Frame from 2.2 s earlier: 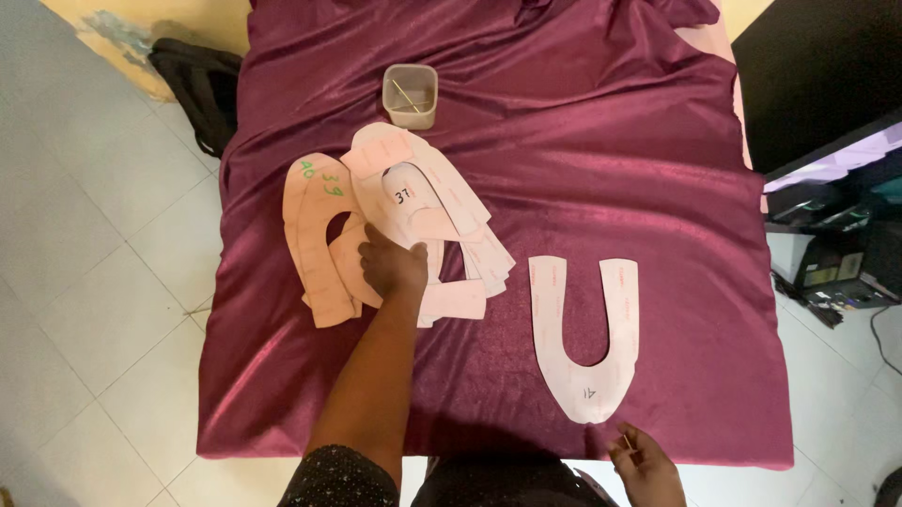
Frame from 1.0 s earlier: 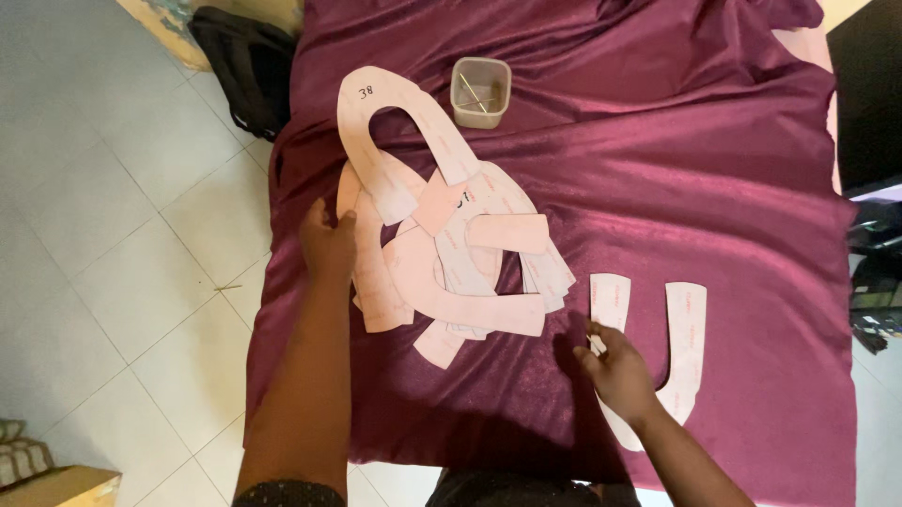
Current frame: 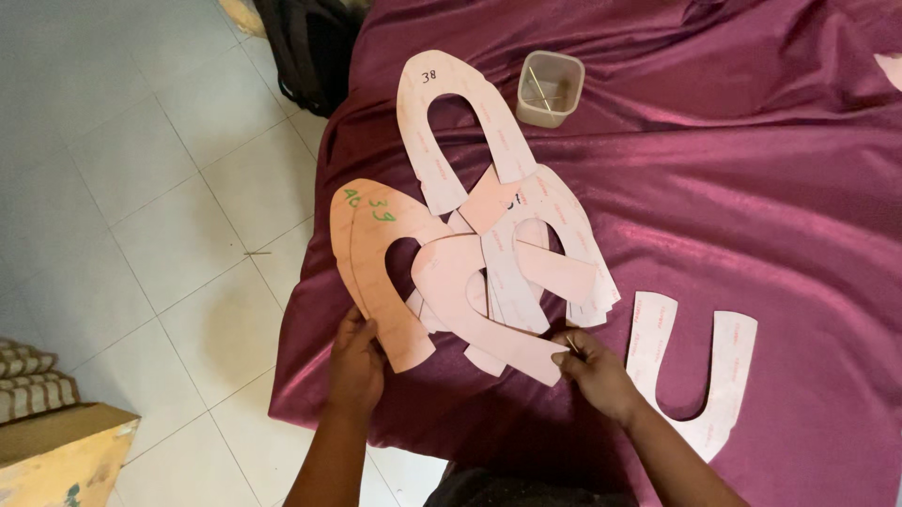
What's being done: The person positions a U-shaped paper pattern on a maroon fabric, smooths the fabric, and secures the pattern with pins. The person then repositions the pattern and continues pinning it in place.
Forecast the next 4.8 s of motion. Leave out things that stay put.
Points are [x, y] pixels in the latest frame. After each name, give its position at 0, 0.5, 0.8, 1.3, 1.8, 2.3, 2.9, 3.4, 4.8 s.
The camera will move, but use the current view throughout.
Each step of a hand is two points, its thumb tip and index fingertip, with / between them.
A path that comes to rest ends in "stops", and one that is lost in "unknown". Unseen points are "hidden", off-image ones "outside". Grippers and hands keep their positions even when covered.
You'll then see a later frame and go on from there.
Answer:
plain peach U-shaped pattern: [444, 275] [429, 326] [426, 267] [537, 492] [657, 248] [781, 290] [765, 300] [745, 292] [664, 285]
banded stack of U-shaped patterns: [486, 253] [470, 271] [463, 241] [457, 261] [438, 247] [438, 230] stops
thin gold pin-like stick: [572, 344] [561, 351] [552, 356] [547, 380] [723, 393] hidden hidden [709, 359] [669, 389]
left hand: [371, 322]/[372, 302] [370, 315]/[368, 297] [416, 296]/[401, 279] [384, 271]/[429, 276] [403, 266]/[397, 245] [534, 325]/[532, 296] [575, 366]/[580, 317] [576, 362]/[581, 318] [521, 351]/[514, 332]
right hand: [554, 356]/[551, 346] [557, 387]/[548, 382] [537, 352]/[520, 348] [532, 403]/[516, 403] [688, 394]/[672, 379] [666, 376]/[667, 367] [651, 378]/[637, 351] [684, 364]/[709, 357] [647, 386]/[638, 380]

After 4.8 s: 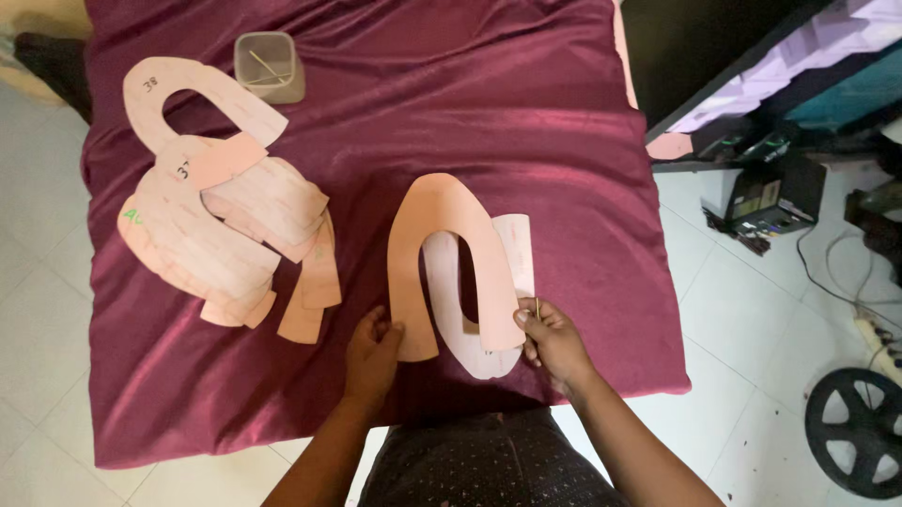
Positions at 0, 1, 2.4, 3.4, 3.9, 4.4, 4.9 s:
plain peach U-shaped pattern: [440, 211] [606, 133] [569, 170] stops
thin gold pin-like stick: [537, 308] hidden [654, 272] [649, 271] stops
left hand: [399, 322]/[394, 308] [532, 273]/[537, 267] [508, 305]/[520, 278] [501, 309]/[517, 281] [507, 309]/[518, 282] [505, 310]/[518, 283] [512, 306]/[520, 280]
right hand: [518, 312]/[511, 310] [687, 311]/[661, 299] [633, 268]/[630, 262] [624, 271]/[629, 263] [621, 272]/[635, 262] [621, 271]/[635, 259] [623, 266]/[638, 255]

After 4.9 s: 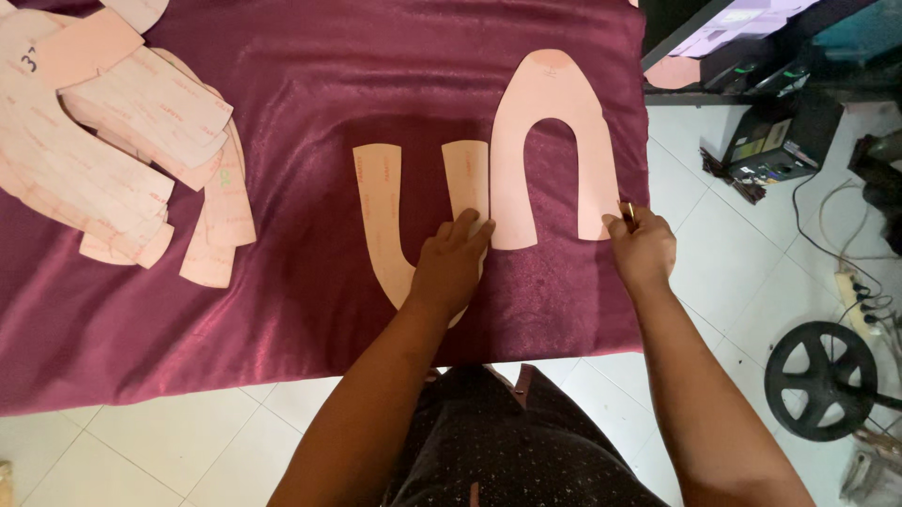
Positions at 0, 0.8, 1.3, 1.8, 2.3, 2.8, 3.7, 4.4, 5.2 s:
pale U-shaped pattern marked 41: [402, 282] [402, 282] [402, 282] [402, 282] [433, 292] [433, 301] [580, 269] [580, 266] [602, 264]
plain peach U-shaped pattern: [548, 96] [544, 97] [542, 102] [542, 102] [542, 102] [542, 102] [521, 98] [532, 95] [536, 104]
maroon fabric: [317, 176] [317, 176] [337, 161] [333, 151] [322, 149] [322, 149] [322, 149] [322, 149] [330, 153]
thin gold pin-like stick: [630, 213] [611, 220] [651, 218] [676, 212] hidden hidden [638, 264] [640, 261] [584, 299]
left hand: [480, 252]/[491, 223] [475, 254]/[484, 225] [470, 260]/[481, 227] [465, 262]/[478, 228] [393, 258]/[345, 241] [369, 276]/[371, 266] [479, 254]/[500, 224] [488, 242]/[515, 217] [398, 249]/[382, 208]
right hand: [604, 211]/[622, 201] [598, 212]/[620, 201] [634, 200]/[645, 199] [640, 196]/[657, 199] [493, 287]/[490, 272] [464, 296]/[459, 271] [606, 263]/[624, 246] [610, 255]/[632, 239] [574, 288]/[565, 270]

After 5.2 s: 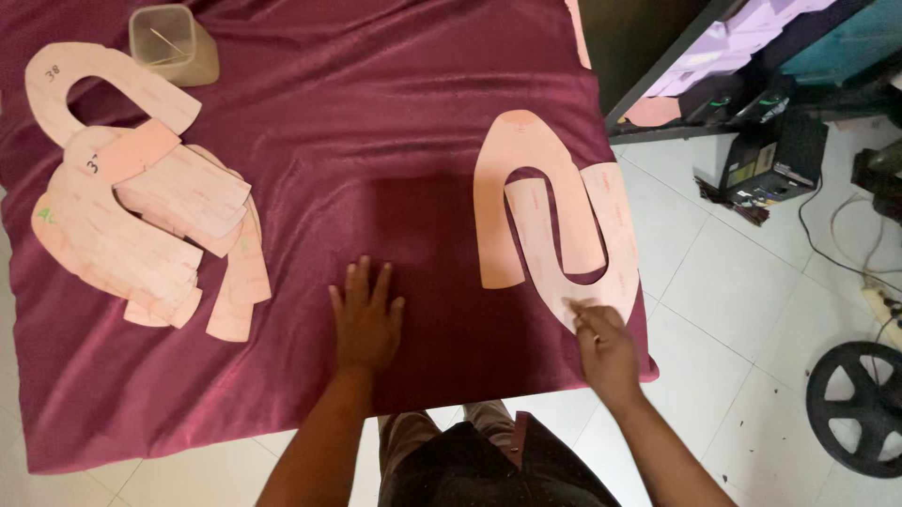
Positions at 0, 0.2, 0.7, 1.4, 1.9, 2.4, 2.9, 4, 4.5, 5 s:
pale U-shaped pattern marked 41: [592, 293] [577, 308] [577, 308] [577, 308] [577, 308] [577, 308] [549, 313] stops
plain peach U-shaped pattern: [523, 146] [523, 146] [523, 146] [523, 146] [523, 146] [523, 146] [523, 146] [490, 157] stops
maroon fabric: [331, 211] [326, 213] [341, 179] [328, 185] [331, 196] [324, 188] [334, 213] stops
thin gold pin-like stick: [589, 331] [544, 340] [439, 360] [405, 370] [543, 393] [576, 353] [611, 310] hidden [612, 304] [612, 304]
left hand: [402, 295]/[386, 257] [356, 284]/[335, 251] [376, 258]/[370, 217] [342, 279]/[337, 233] [250, 411]/[216, 368] [221, 392]/[183, 348] [443, 336]/[450, 300] [479, 314]/[480, 270] [478, 297]/[492, 267] [476, 297]/[493, 266]
right hand: [578, 321]/[567, 304] [513, 362]/[497, 341] [443, 373]/[442, 330] [409, 376]/[404, 341] [520, 392]/[557, 379] [532, 387]/[556, 374] [576, 316]/[619, 299] [575, 312]/[610, 284] stops

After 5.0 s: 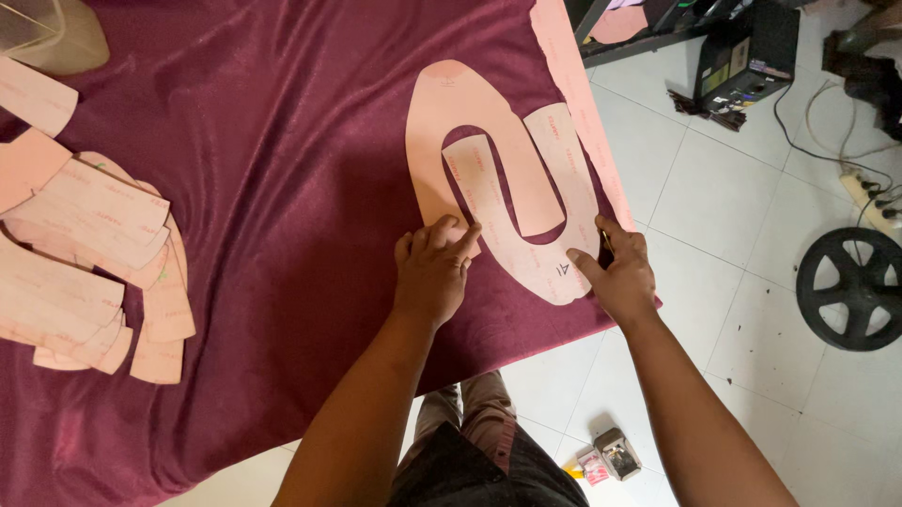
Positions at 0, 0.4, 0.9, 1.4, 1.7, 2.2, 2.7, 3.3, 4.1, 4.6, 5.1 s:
plain peach U-shaped pattern: [455, 104] [455, 104] [453, 104] [450, 104] [450, 104] [449, 103] [444, 115] [451, 125] [458, 135] [471, 151] [467, 140]
maroon fabric: [289, 204] [289, 204] [289, 204] [289, 204] [289, 204] [289, 204] [291, 182] [291, 182] [291, 180] [297, 171] [282, 169]
thin gold pin-like stick: [606, 242] [605, 242] [603, 242] [596, 241] [594, 240] [595, 240] [577, 122] [578, 103] [580, 41] outside hidden
left hand: [466, 262]/[478, 226] [464, 262]/[475, 227] [463, 263]/[475, 225] [458, 265]/[470, 229] [457, 263]/[466, 230] [458, 264]/[467, 233] [453, 284]/[462, 248] [458, 296]/[466, 260] [466, 302]/[470, 264] [472, 318]/[477, 286] [440, 290]/[439, 255]
right hand: [570, 255]/[602, 220] [569, 258]/[600, 220] [570, 259]/[599, 222] [567, 261]/[593, 222] [564, 260]/[589, 221] [568, 255]/[591, 219] [555, 123]/[568, 118] [558, 106]/[573, 114] [556, 34]/[566, 51] outside [564, 89]/[586, 86]

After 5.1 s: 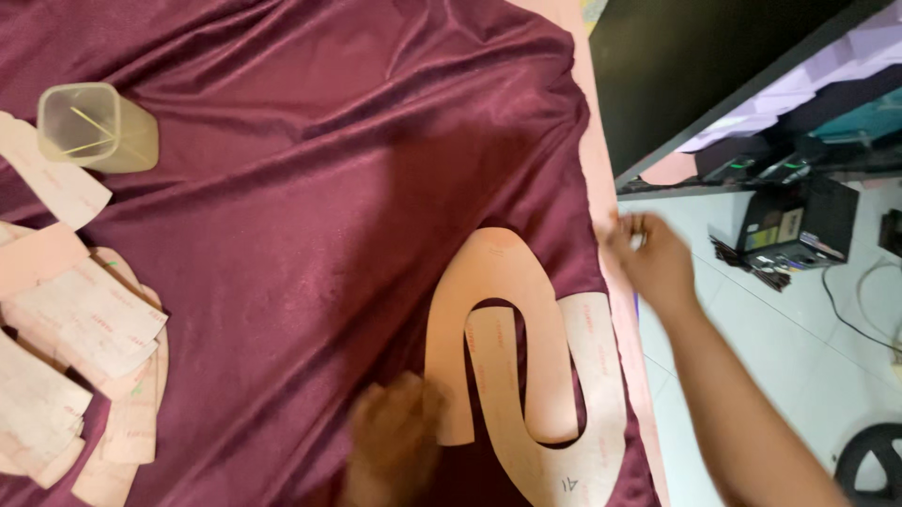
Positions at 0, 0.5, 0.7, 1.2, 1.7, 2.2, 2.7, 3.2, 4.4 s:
pale U-shaped pattern marked 41: [561, 465] [561, 465] [561, 465] [561, 465] [561, 465] [561, 465] [564, 463] [566, 436] [547, 430]
maroon fabric: [303, 261] [328, 262] [331, 257] [359, 264] [349, 228] [323, 242] [323, 242] [323, 269] [315, 284]
thin gold pin-like stick: hidden hidden hidden hidden hidden [647, 486] [611, 431] [627, 417] outside
left hand: [434, 415]/[441, 380] [303, 276]/[285, 235] [298, 259]/[279, 220] [337, 224]/[336, 196] [557, 250]/[559, 200] [483, 260]/[488, 218] [436, 398]/[437, 350] [432, 390]/[436, 343] [333, 400]/[328, 356]
right hand: [603, 229]/[626, 230] [618, 331]/[654, 322] [625, 412]/[645, 406] [618, 471]/[629, 474] [601, 484]/[611, 481] [608, 470]/[634, 467] [580, 427]/[619, 410] [594, 412]/[627, 391] outside/[481, 469]

